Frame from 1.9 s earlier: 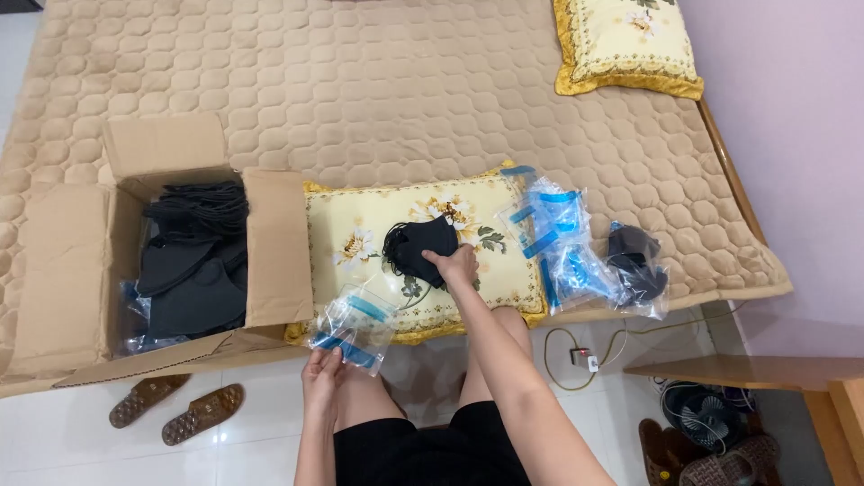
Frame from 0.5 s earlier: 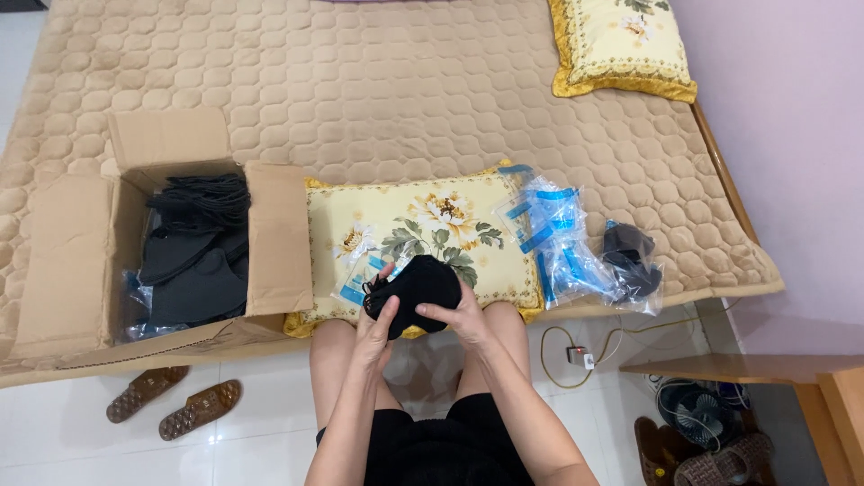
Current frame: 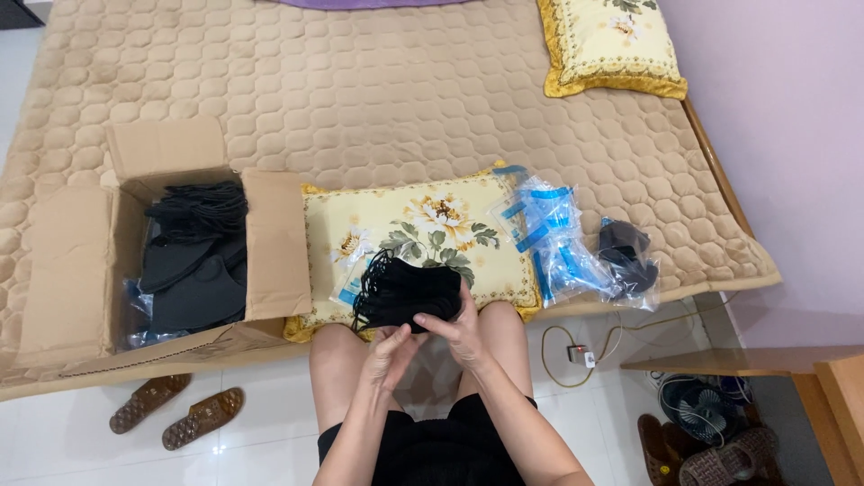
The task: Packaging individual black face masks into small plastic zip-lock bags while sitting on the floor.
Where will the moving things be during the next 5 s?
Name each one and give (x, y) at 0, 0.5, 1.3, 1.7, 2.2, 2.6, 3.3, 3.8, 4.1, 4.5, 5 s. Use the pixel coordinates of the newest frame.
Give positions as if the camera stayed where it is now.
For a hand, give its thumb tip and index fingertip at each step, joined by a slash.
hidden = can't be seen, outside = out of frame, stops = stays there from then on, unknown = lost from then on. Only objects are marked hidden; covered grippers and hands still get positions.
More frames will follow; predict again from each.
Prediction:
stack of black face masks: (410, 293) (418, 300) (411, 308) (411, 309) (413, 299) (406, 305) (404, 309) (395, 298) (408, 287) (425, 287) (427, 276)
left hand: (411, 319)/(398, 332) (418, 316)/(423, 315) (365, 311)/(403, 283) (380, 304)/(388, 275) (404, 313)/(398, 306) (406, 308)/(402, 302) (396, 309)/(395, 303) (391, 287)/(385, 286) (404, 295)/(381, 283) (406, 296)/(389, 271) (452, 320)/(414, 278)
right hand: (409, 325)/(435, 278) (414, 319)/(438, 292) (403, 325)/(425, 298) (407, 329)/(424, 296) (401, 324)/(426, 285) (457, 288)/(450, 260) (464, 277)/(427, 268) (423, 306)/(435, 275) (428, 293)/(435, 273) (428, 288)/(436, 275) (441, 283)/(433, 272)

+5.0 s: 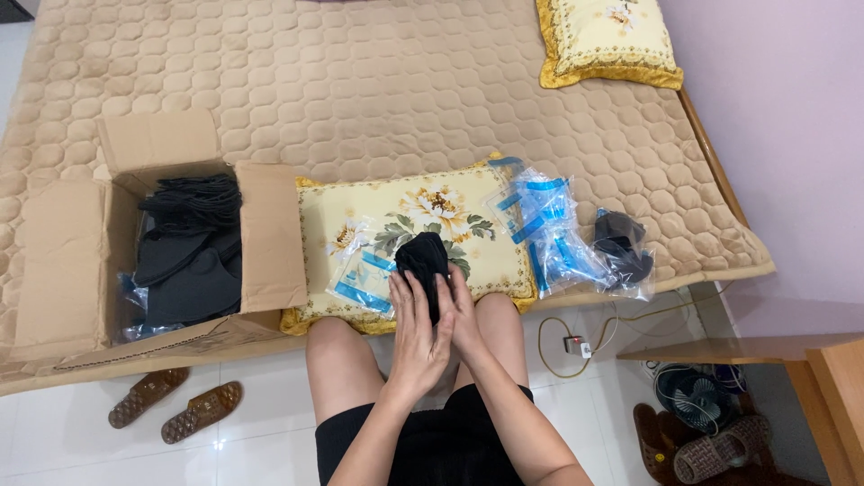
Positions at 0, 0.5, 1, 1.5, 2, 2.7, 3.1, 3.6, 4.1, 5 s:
stack of black face masks: (424, 269) (431, 270) (432, 285) (443, 285) (470, 284) (475, 278) (486, 290) (475, 305) (485, 288) (456, 332)
clear zip-lock bag with blue stripes: (363, 279) (363, 279) (363, 279) (363, 279) (383, 270) (393, 261) (425, 268) (441, 309) (453, 268) (439, 273)
left hand: (450, 313)/(412, 271) (428, 306)/(411, 273) (419, 290)/(414, 274) (429, 297)/(424, 284) (372, 249)/(350, 233) (386, 257)/(375, 230) (408, 259)/(401, 229) (420, 299)/(425, 260) (435, 287)/(418, 268) (440, 296)/(436, 288)
right hand: (439, 276)/(431, 265) (428, 274)/(434, 259) (432, 281)/(431, 274) (427, 307)/(440, 277) (451, 290)/(466, 286) (462, 297)/(472, 281) (476, 315)/(483, 279) (473, 335)/(470, 293) (471, 319)/(482, 279) (476, 346)/(447, 310)

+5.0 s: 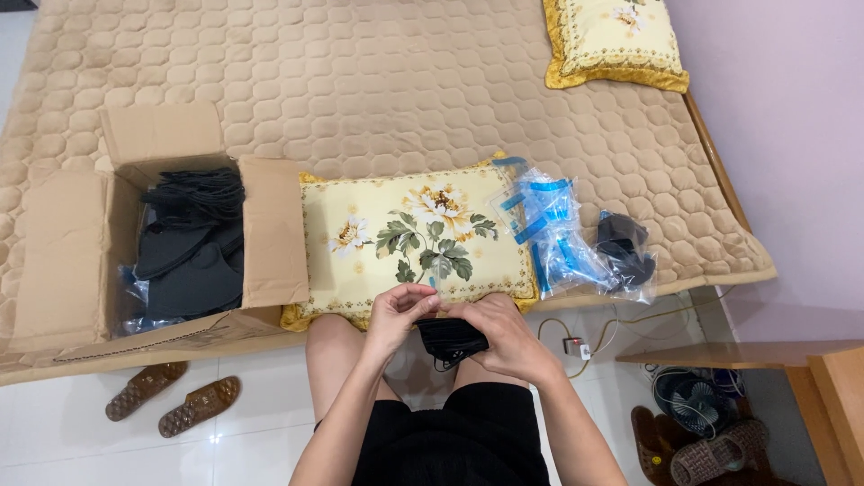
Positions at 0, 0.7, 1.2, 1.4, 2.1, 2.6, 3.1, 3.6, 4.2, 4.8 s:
stack of black face masks: (454, 337) (440, 341) (444, 338) (445, 342) (446, 351) (445, 352) (463, 325) (482, 290) (489, 296) (484, 300)
clear zip-lock bag with blue stripes: (435, 289) (433, 271) (426, 271) (426, 280) (414, 284) (419, 285) (430, 281) (423, 296) (422, 295) (433, 337)
left hand: (438, 300)/(434, 291) (413, 300)/(407, 276) (421, 316)/(415, 297) (418, 319)/(421, 305) (443, 318)/(433, 302) (436, 310)/(437, 304) (421, 313)/(431, 288) (402, 297)/(403, 291) (410, 302)/(414, 270) (441, 332)/(450, 312)
right hand: (473, 351)/(445, 315) (462, 359)/(438, 321) (481, 338)/(445, 316) (484, 339)/(446, 317) (476, 351)/(438, 328) (478, 350)/(438, 326) (480, 332)/(455, 301) (473, 319)/(482, 282) (485, 325)/(488, 296) (480, 330)/(485, 291)

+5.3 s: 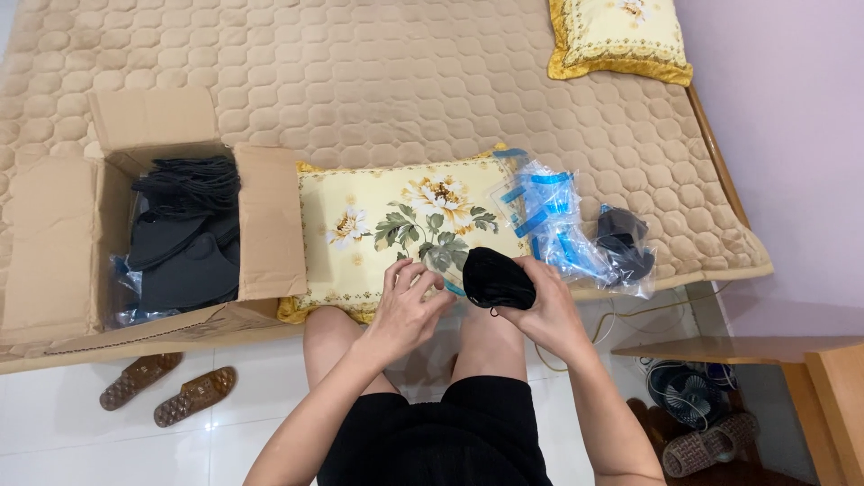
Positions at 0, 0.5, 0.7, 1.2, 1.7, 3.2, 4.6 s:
stack of black face masks: (498, 279) (488, 288) (486, 300) (491, 296) (487, 301) (466, 289) (454, 279)
clear zip-lock bag with blue stripes: (443, 304) (418, 289) (419, 288) (429, 270) (428, 293) (436, 274) (431, 270)
left hand: (449, 299)/(447, 299) (458, 310)/(461, 319) (461, 312)/(469, 319) (459, 310)/(462, 291) (403, 298)/(410, 262) (453, 311)/(431, 271) (447, 313)/(426, 280)
right hand: (501, 309)/(503, 265) (493, 318)/(492, 278) (492, 330)/(482, 294) (487, 324)/(484, 289) (486, 328)/(485, 290) (450, 303)/(470, 267) (469, 299)/(493, 276)

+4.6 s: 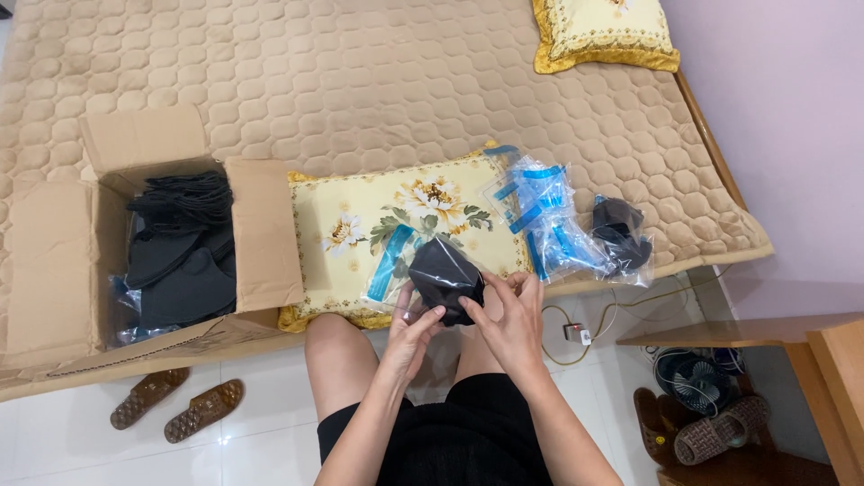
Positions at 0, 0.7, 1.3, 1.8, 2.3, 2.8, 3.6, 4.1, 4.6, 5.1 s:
stack of black face masks: (447, 279) (439, 278) (417, 274) (415, 278) (433, 287) (432, 291) (438, 284) (628, 221) (618, 209) (607, 221)
clear zip-lock bag with blue stripes: (424, 271) (424, 275) (411, 277) (411, 285) (431, 296) (432, 301) (436, 289) (628, 226) (618, 214) (610, 227)
left hand: (442, 313)/(420, 282) (450, 321)/(427, 287) (444, 322)/(428, 296) (436, 316)/(428, 304) (427, 312)/(427, 301) (431, 320)/(422, 306) (449, 323)/(443, 304) (411, 347)/(412, 332) (406, 356)/(408, 346) (400, 352)/(404, 344)
right hand: (462, 299)/(485, 274) (448, 299)/(457, 293) (464, 290)/(442, 289) (458, 289)/(474, 250) (458, 302)/(460, 272) (454, 300)/(460, 280) (465, 304)/(464, 285) (639, 230)/(651, 230) (623, 203)/(637, 205) (613, 216)/(623, 223)

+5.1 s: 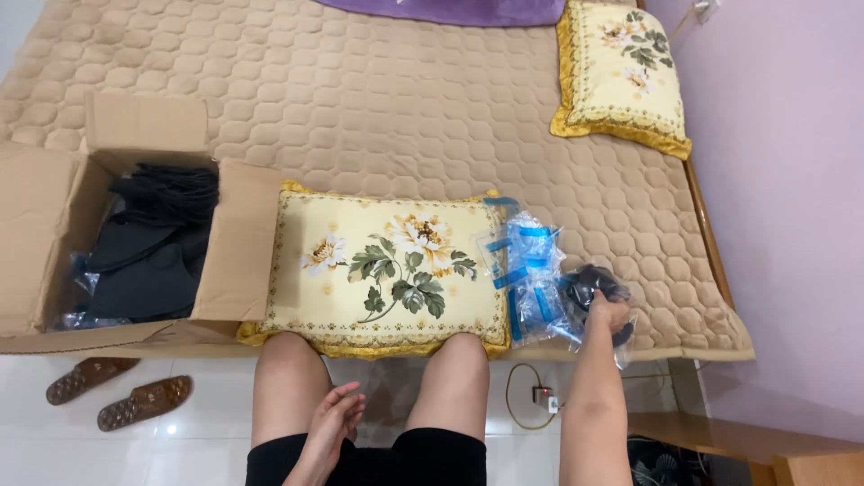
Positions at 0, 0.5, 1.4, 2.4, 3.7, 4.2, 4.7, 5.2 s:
flat black face masks: (131, 246) (131, 246) (131, 246) (131, 246) (139, 241) (150, 272) (148, 272) (149, 255)
left hand: (352, 396)/(358, 386) (350, 400)/(354, 391) (359, 389)/(362, 379) (102, 256)/(105, 246) (102, 254)/(89, 242) (122, 301)/(103, 287) (124, 303)/(91, 282) (107, 264)/(97, 262)
right hand: (599, 289)/(608, 298) (588, 294)/(597, 291) (543, 279)/(577, 270) (519, 305)/(524, 282) (428, 358)/(420, 351) (426, 362)/(419, 356) stops

